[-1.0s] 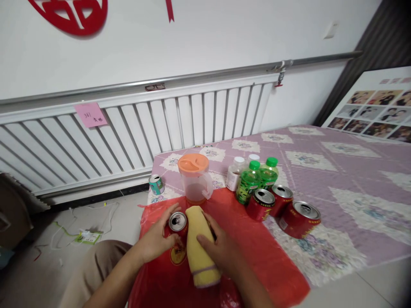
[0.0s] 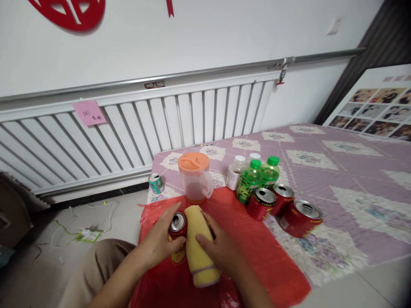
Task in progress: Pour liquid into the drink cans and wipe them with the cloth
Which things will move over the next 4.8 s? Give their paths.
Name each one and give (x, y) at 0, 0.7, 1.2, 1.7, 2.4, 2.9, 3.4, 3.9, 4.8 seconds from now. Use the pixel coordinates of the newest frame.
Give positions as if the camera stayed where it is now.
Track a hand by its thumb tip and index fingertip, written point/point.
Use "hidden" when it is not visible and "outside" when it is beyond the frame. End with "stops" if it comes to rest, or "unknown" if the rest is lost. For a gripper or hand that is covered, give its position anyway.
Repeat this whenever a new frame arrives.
folded yellow cloth: (200, 246) (201, 246) (200, 246) (201, 246) (206, 261) (200, 237) (202, 254) (205, 270) (201, 244)
right hand: (198, 234)/(200, 209) (197, 235)/(199, 209) (197, 234)/(199, 209) (198, 234)/(200, 209) (202, 249)/(199, 218) (196, 224)/(195, 204) (198, 240)/(197, 215) (201, 257)/(198, 224) (197, 229)/(197, 209)

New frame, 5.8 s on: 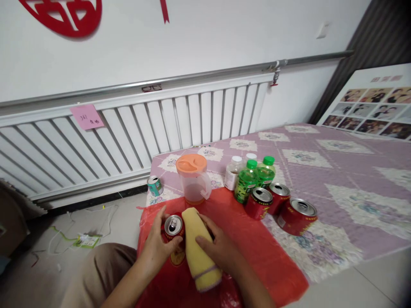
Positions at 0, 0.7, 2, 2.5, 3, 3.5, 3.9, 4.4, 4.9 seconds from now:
folded yellow cloth: (200, 249) (199, 251) (200, 251) (203, 248) (202, 247) (199, 245) (200, 249) (199, 248) (202, 262)
left hand: (177, 234)/(165, 206) (174, 239)/(165, 207) (171, 230)/(157, 200) (174, 234)/(165, 205) (172, 242)/(170, 207) (175, 233)/(169, 208) (170, 237)/(171, 208) (175, 235)/(170, 209) (167, 236)/(169, 207)
right hand: (197, 237)/(195, 211) (196, 241)/(194, 213) (197, 242)/(195, 212) (202, 235)/(200, 209) (201, 234)/(200, 210) (197, 235)/(195, 210) (196, 235)/(192, 213) (196, 237)/(192, 213) (196, 249)/(189, 223)

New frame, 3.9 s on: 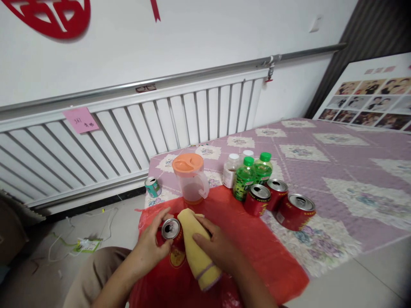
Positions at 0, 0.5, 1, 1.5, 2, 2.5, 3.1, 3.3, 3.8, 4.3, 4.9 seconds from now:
folded yellow cloth: (198, 249) (198, 249) (201, 263) (200, 257) (197, 253) (197, 253) (198, 254) (197, 254) (198, 255) stops
left hand: (169, 239)/(169, 209) (173, 236)/(168, 210) (165, 237)/(166, 208) (164, 241)/(170, 209) (170, 233)/(165, 208) (164, 242)/(171, 210) (170, 238)/(167, 210) (169, 237)/(170, 211) (169, 240)/(171, 211) (163, 245)/(174, 213) (166, 240)/(168, 211)
right hand: (194, 236)/(190, 213) (194, 237)/(190, 213) (194, 249)/(187, 223) (193, 242)/(188, 219) (193, 240)/(189, 214) (193, 241)/(189, 214) (192, 242)/(189, 216) (193, 241)/(190, 214) (194, 244)/(189, 216) stops

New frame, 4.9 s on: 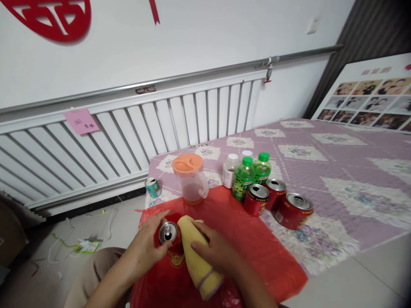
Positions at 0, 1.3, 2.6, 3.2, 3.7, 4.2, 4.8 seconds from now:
red drink can: (170, 236) (170, 238) (169, 241) (161, 224) (170, 240) (180, 255) (164, 232)
folded yellow cloth: (199, 257) (200, 256) (198, 249) (196, 256) (199, 243) (206, 254) (198, 276)
left hand: (166, 239)/(169, 211) (168, 247)/(172, 215) (166, 248)/(165, 211) (165, 224)/(149, 195) (168, 245)/(161, 203) (172, 260)/(168, 206) (163, 238)/(151, 197)
right hand: (194, 244)/(189, 218) (194, 243)/(189, 218) (196, 239)/(192, 213) (194, 250)/(189, 218) (201, 236)/(194, 215) (198, 237)/(187, 223) (194, 254)/(182, 246)

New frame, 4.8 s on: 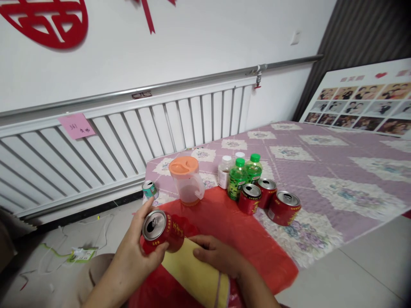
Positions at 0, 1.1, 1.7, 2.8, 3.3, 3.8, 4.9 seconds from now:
red drink can: (162, 232) (166, 239) (169, 242) (171, 235) (230, 220) (249, 225) (256, 239)
folded yellow cloth: (195, 274) (233, 250) (232, 258) (234, 260) (244, 269) stops
left hand: (161, 237)/(149, 198) (168, 242)/(161, 212) (170, 244)/(165, 215) (172, 236)/(161, 208) (235, 228)/(222, 192) (256, 233)/(235, 194) (261, 244)/(256, 206)
right hand: (192, 251)/(180, 245) (232, 230)/(226, 220) (233, 240)/(230, 224) (234, 233)/(229, 221) (236, 239)/(244, 211) (242, 238)/(250, 212) (259, 260)/(248, 221)

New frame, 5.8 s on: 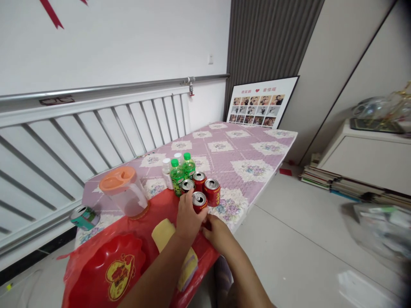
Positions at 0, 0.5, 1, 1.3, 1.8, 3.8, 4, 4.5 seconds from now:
left hand: (203, 207)/(193, 188) (194, 215)/(188, 204) (196, 217)/(192, 209) stops
right hand: (204, 229)/(202, 225) (205, 227)/(203, 226) (204, 227)/(203, 222) (205, 226)/(203, 221) (205, 227)/(202, 223) (179, 238)/(186, 222) (165, 237)/(172, 218) (168, 237)/(176, 217)

